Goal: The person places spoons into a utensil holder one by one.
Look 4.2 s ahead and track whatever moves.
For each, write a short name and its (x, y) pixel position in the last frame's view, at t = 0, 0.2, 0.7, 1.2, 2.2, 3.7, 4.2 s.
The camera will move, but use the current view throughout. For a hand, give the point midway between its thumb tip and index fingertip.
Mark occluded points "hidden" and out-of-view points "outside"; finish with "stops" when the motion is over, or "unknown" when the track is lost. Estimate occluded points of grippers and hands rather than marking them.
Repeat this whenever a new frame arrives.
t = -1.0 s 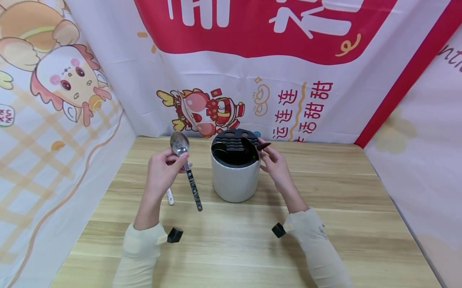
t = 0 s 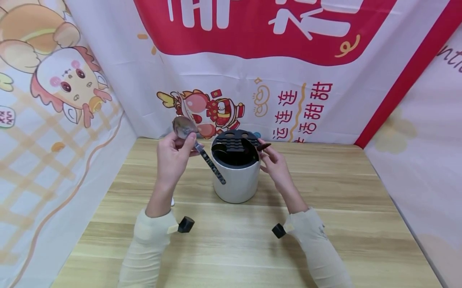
large spoon with dark patterned handle: (201, 151) (202, 146) (206, 139) (213, 136) (231, 145) stops
left hand: (192, 132) (193, 129) (196, 122) (205, 121) (230, 135) (174, 142) (159, 156)

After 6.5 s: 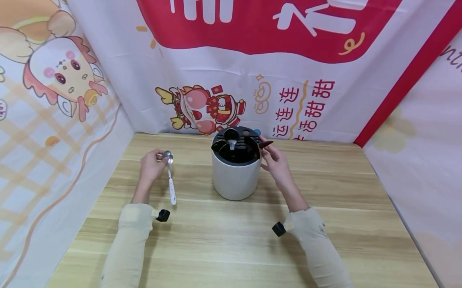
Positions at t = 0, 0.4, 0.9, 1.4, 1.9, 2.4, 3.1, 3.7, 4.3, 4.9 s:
small spoon with white handle: (170, 178) (175, 176) (179, 175) (186, 174) (190, 171) (198, 164) (210, 150) (215, 145) (223, 149) (227, 150)
left hand: (163, 156) (167, 154) (171, 154) (175, 151) (176, 145) (179, 139) (182, 129) (192, 131) (209, 135) (221, 145)

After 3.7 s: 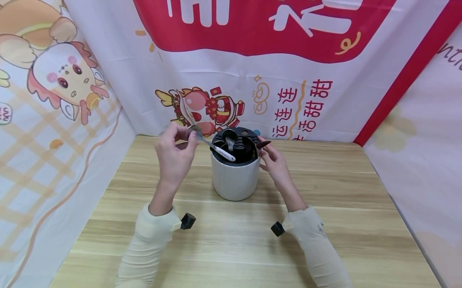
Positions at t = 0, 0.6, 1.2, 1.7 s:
small spoon with white handle: (212, 146) (219, 149) (224, 150) hidden
left hand: (190, 132) (206, 135) (218, 146) unknown

